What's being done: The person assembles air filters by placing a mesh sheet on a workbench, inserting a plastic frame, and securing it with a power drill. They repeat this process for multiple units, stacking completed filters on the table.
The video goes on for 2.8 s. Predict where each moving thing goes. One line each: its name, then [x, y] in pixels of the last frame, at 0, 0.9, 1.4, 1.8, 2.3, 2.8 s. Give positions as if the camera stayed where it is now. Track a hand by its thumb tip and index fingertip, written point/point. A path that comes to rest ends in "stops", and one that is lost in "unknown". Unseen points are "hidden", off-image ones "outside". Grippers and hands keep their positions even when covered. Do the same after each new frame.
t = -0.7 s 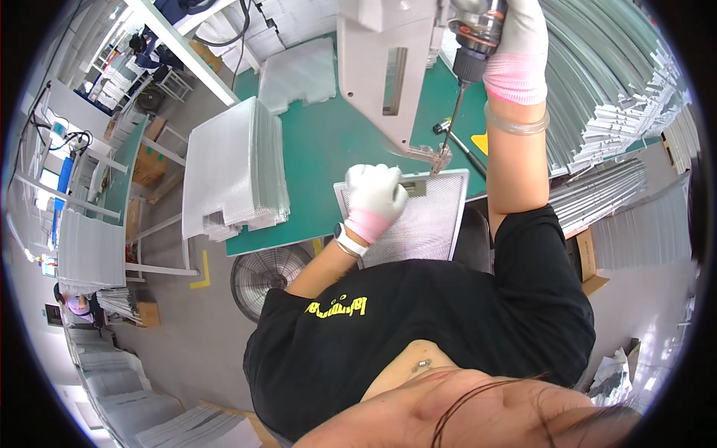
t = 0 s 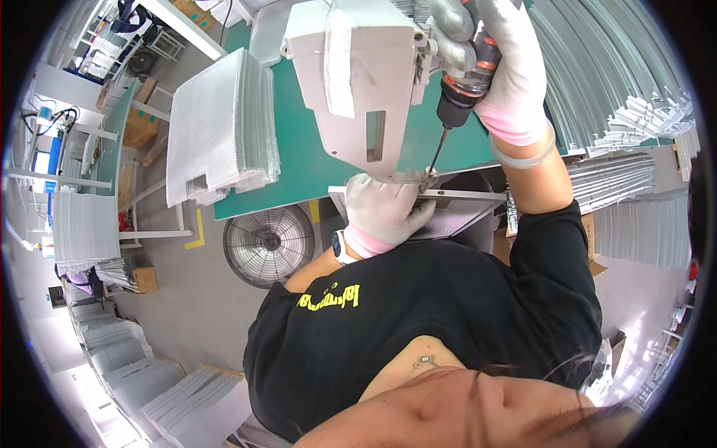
orange power drill with gray screw feeder: [398, 73] [435, 133] [410, 79] [418, 0] outside outside
framed metal mesh air filter: [431, 215] [436, 215] [439, 215] [408, 195] [487, 102] [638, 34]
left hand: [420, 199]/[416, 182] [420, 229]/[423, 199] [425, 202]/[416, 177] [406, 156]/[391, 114] [270, 156]/[257, 136] [226, 195]/[215, 151]
right hand: outside [483, 100]/[406, 60] [479, 21]/[437, 6] unknown

